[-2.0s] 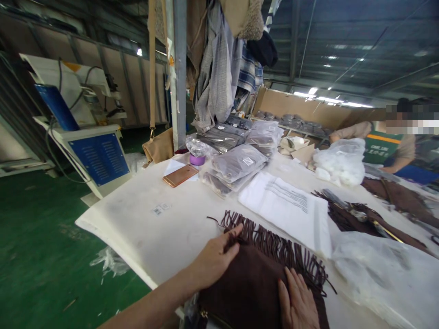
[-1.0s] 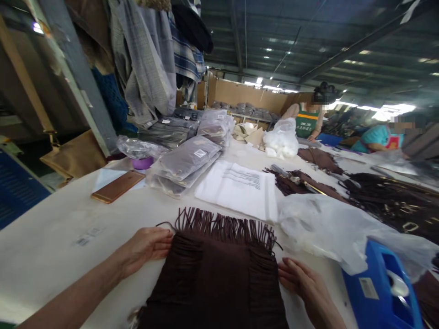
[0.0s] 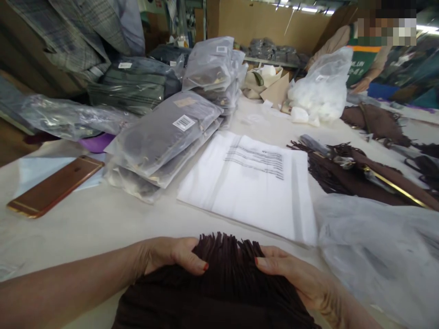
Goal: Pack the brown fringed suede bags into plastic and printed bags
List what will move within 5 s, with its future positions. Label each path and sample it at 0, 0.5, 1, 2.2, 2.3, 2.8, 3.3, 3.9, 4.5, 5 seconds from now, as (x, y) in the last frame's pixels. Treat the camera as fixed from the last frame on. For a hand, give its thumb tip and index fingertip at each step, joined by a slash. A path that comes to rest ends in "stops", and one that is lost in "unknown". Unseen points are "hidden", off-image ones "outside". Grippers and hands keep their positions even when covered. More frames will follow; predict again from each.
brown fringed suede bag: (219, 294) outside outside outside outside outside outside outside (224, 327) (226, 322)
left hand: (207, 277)/(233, 272) outside outside outside outside outside outside outside outside outside
right hand: (260, 267)/(236, 263) outside outside outside outside outside outside outside outside outside

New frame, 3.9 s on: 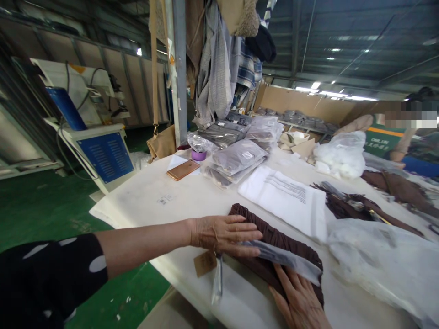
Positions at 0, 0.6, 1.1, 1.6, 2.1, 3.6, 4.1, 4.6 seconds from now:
left hand: (235, 241)/(252, 244) (212, 250)/(210, 251) (189, 244)/(189, 246) (220, 246)/(227, 242) (228, 271)/(221, 269) unknown
right hand: (273, 287)/(277, 260) (277, 284)/(276, 259) (278, 283)/(276, 259) (278, 283)/(275, 258) (277, 285)/(274, 258) outside outside outside

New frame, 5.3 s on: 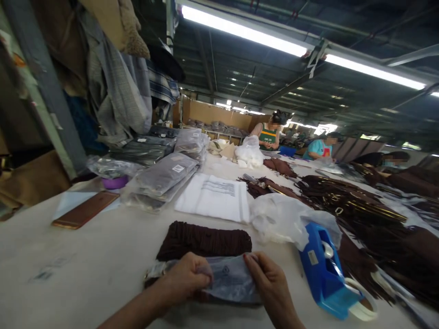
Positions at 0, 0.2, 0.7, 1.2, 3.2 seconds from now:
small clear plastic bag: (228, 277) (216, 260) (209, 254) (213, 254) (204, 240)
left hand: (213, 283)/(211, 286) (196, 259)/(194, 261) (185, 242)/(190, 231) (192, 247)/(206, 247) (187, 218)/(192, 211)
right hand: (246, 256)/(248, 272) (239, 243)/(241, 257) (225, 232)/(226, 239) (230, 237)/(230, 231) unknown

